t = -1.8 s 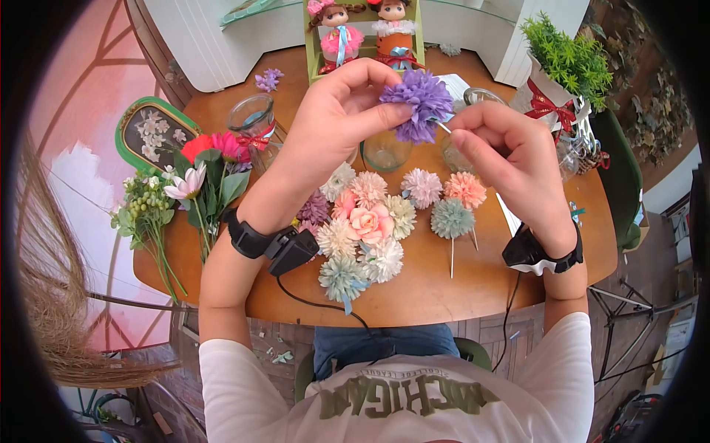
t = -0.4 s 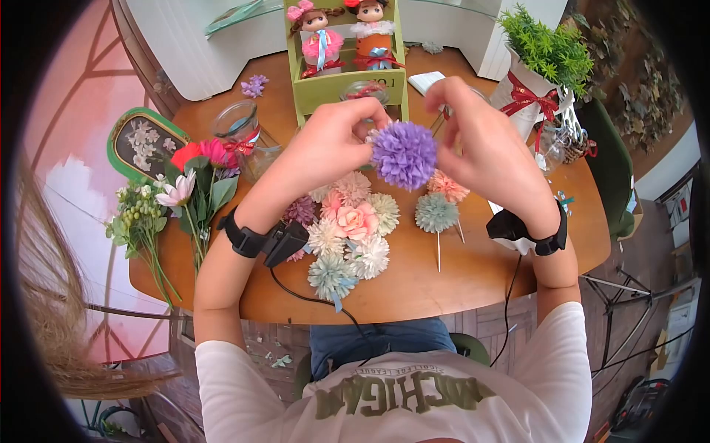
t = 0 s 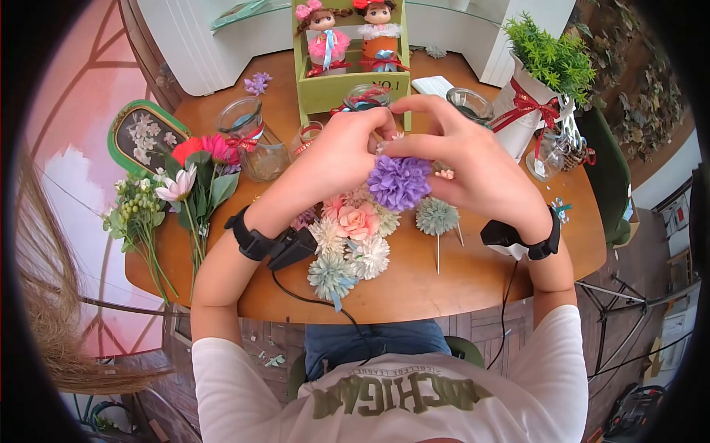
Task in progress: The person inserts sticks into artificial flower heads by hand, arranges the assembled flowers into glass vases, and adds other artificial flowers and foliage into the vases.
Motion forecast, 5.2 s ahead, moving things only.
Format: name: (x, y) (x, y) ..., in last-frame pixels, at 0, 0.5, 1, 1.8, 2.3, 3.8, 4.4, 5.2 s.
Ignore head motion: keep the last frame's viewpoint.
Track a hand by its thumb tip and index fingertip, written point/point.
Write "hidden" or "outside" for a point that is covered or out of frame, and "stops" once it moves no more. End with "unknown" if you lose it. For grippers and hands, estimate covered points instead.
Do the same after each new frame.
pale pink flower head with blue ribbon: hidden (370, 111) (381, 110) (388, 124) (387, 124) (379, 104) (391, 115) (395, 111)
thin white stick: hidden hidden hidden hidden hidden (478, 155) (429, 130) (429, 130)
left hand: (394, 154)/(388, 136) (363, 117)/(349, 100) (372, 110)/(376, 89) (381, 129)/(384, 96) (382, 130)/(385, 95) (378, 102)/(383, 68) (387, 106)/(399, 98) (386, 110)/(389, 91)
right hand: (425, 174)/(395, 150) (423, 188)/(444, 185) (456, 163)/(462, 159) (515, 210)/(518, 211) (507, 215)/(515, 211) (484, 188)/(473, 146) (443, 140)/(444, 129) (448, 143)/(447, 136)

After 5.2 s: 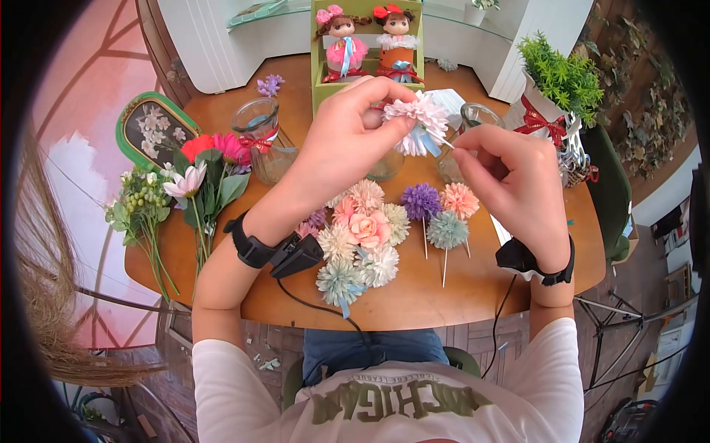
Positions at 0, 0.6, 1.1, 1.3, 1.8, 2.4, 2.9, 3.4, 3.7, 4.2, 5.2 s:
pale pink flower head with blue ribbon: (417, 123) (424, 128) (435, 148) (450, 158) (448, 195) stops
light peach pompom flower head: (366, 195) (366, 195) (366, 195) (368, 196) (372, 199) (378, 124) (391, 132) (392, 121) (393, 118) (394, 114) (394, 111)
thin white stick: (448, 144) (441, 145) (428, 203) (465, 211) (458, 233) (460, 241) stops
thin white stick: hidden hidden hidden hidden hidden hidden hidden hidden hidden (473, 172) (430, 147)
left hand: (408, 122)/(411, 103) (411, 134)/(421, 119) (423, 154)/(426, 108) (380, 196)/(388, 170) (363, 197)/(371, 187) (353, 131)/(391, 103) (366, 136)/(394, 110) (407, 140)/(402, 104) (393, 92)/(408, 99) (395, 94)/(401, 95) (403, 92)/(401, 92)
right hand: (466, 157)/(465, 151) (454, 152)/(457, 153) (447, 162)/(436, 114) (472, 154)/(460, 136) (469, 191)/(463, 183) (523, 200)/(524, 193) (512, 228)/(517, 226) (514, 226)/(519, 223) (517, 225)/(519, 224) (496, 208)/(491, 193) (451, 167)/(453, 166)

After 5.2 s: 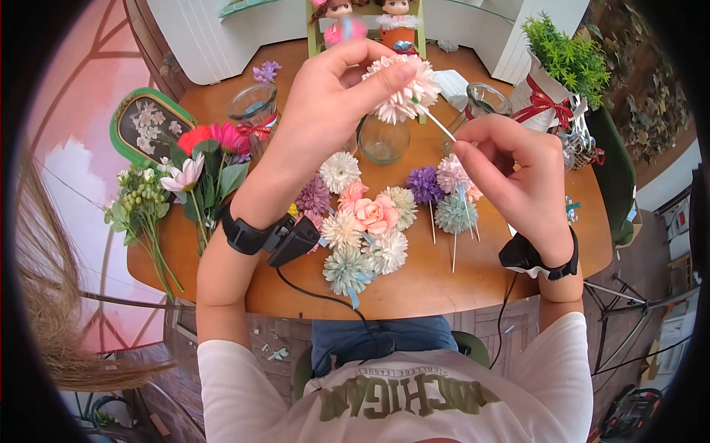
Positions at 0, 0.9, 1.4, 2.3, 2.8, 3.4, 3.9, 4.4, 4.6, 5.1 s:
light peach pompom flower head: (402, 89) (417, 107) (427, 134) (426, 215) (418, 217) stops
cream-green pompom flower head: (398, 207) (398, 207) (398, 207) (398, 183) (393, 103) (407, 93) (410, 81) (405, 84) (396, 80) (405, 86)
thin white stick: (440, 126) (442, 134) (447, 191) (447, 258) (430, 259) stops
thin white stick: hidden hidden hidden (528, 193) (528, 193) (511, 183) (557, 152) (456, 108) (458, 100) (447, 113)
left hand: (412, 69)/(408, 69) (424, 98)/(417, 86) (435, 134)/(426, 105) (389, 187)/(397, 165) (384, 112)/(410, 84) (381, 90)/(414, 61) (386, 79)/(409, 60) (384, 86)/(400, 56) (379, 88)/(381, 57) (388, 86)/(384, 73)
right hand: (464, 148)/(465, 147) (454, 147)/(456, 146) (445, 158)/(444, 110) (434, 219)/(430, 192) (541, 167)/(541, 163) (524, 195)/(525, 194) (573, 156)/(577, 154) (489, 135)/(495, 134) (490, 123)/(494, 122) (478, 133)/(483, 135)

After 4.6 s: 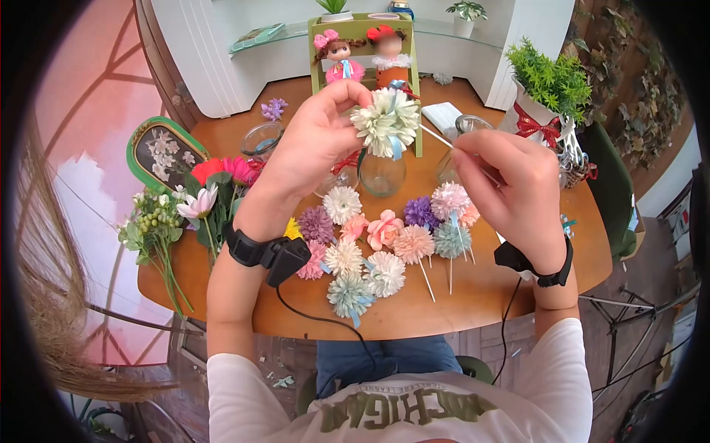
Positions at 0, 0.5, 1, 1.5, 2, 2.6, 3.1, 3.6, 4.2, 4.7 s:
cream-green pompom flower head: (386, 122) (395, 126) (402, 133) (412, 151) (433, 193) (436, 218) stops
peach-pink rose head: (385, 230) (385, 230) (385, 230) (385, 230) (385, 230) (388, 203) (396, 159) (399, 167) (386, 165) (375, 115)
thin white stick: (437, 136) (429, 148) (430, 152) (442, 200) (451, 240) (441, 255) stops
left hand: (371, 129)/(372, 102) (380, 128)/(375, 116) (374, 143)/(378, 128) (379, 156)/(389, 146) (390, 207)/(399, 185) (386, 210)/(393, 199) (394, 154)/(386, 145) (398, 164)/(391, 151) (397, 153)/(390, 147) (369, 107)/(382, 88)
right hand: (466, 154)/(468, 153) (455, 164)/(460, 165) (451, 164)/(455, 165) (439, 167)/(452, 160) (441, 185)/(443, 176) (445, 208)/(438, 193) (507, 196)/(510, 191) (508, 234)/(516, 232) (514, 221)/(519, 222) (474, 171)/(473, 161)

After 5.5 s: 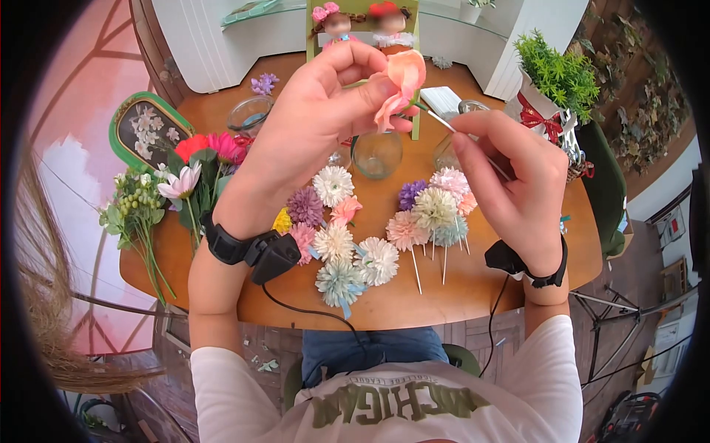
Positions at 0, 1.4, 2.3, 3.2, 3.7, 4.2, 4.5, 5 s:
peach-pink rose head: (399, 87) (388, 189) (383, 210) stops
white pompom flower head: (376, 260) (376, 260) hidden (367, 147) (376, 122) (367, 87) (367, 92) (375, 98)
thin white stick: (446, 124) (391, 226) (393, 257) stops
thin white stick: hidden hidden hidden hidden hidden (493, 179) (479, 108) (420, 135)
left hand: (385, 74)/(397, 61) (404, 185)/(388, 183) (374, 255)/(383, 243) (347, 151)/(375, 148) (346, 133)/(387, 100) (377, 115)/(389, 67) (365, 109)/(383, 63) (399, 79)/(379, 91)
right hand: (461, 139)/(461, 129) (480, 124)/(488, 124) (476, 137)/(488, 140) (509, 219)/(512, 217) (509, 219)/(513, 219) (500, 208)/(503, 206) (494, 144)/(497, 140) (446, 160)/(452, 160)

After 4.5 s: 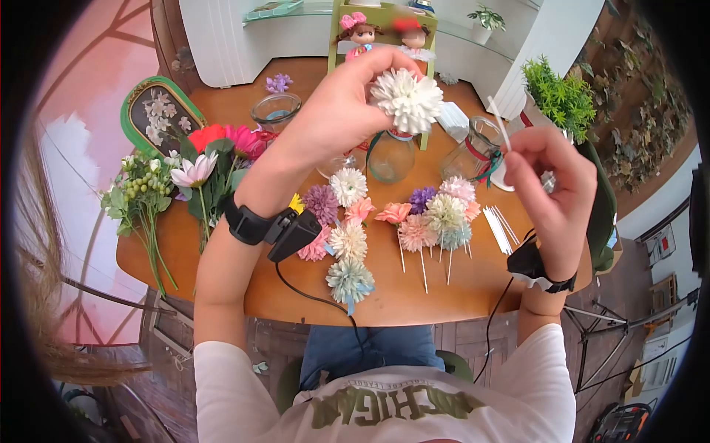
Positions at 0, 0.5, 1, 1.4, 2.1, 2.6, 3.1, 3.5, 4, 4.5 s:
white pompom flower head: (406, 101) (411, 107) (415, 110) (413, 110) (422, 123) (425, 129) (428, 149) (470, 154) (467, 188) (465, 182)
white pompom flower head: (348, 186) (348, 186) (348, 186) (348, 186) (348, 186) (348, 186) (348, 186) (348, 186) (358, 194) (373, 168)
thin white stick: (500, 124) (437, 145) (437, 141) (439, 142) (436, 147) (432, 153) (439, 207) (451, 221) (463, 234) (464, 228)
left hand: (401, 116)/(421, 77) (434, 93)/(412, 101) (438, 97)/(418, 101) (437, 100)/(413, 102) (442, 119)/(423, 111) (449, 128)/(420, 119) (445, 149)/(430, 138) (410, 159)/(405, 138) (345, 189)/(365, 181) (363, 157)/(380, 148)
right hand: (510, 154)/(513, 151) (469, 165)/(474, 166) (473, 160)/(478, 164) (473, 158)/(475, 161) (466, 163)/(472, 162) (460, 165)/(468, 168) (458, 161)/(466, 130) (481, 159)/(475, 137) (480, 190)/(471, 171) (498, 152)/(498, 141)

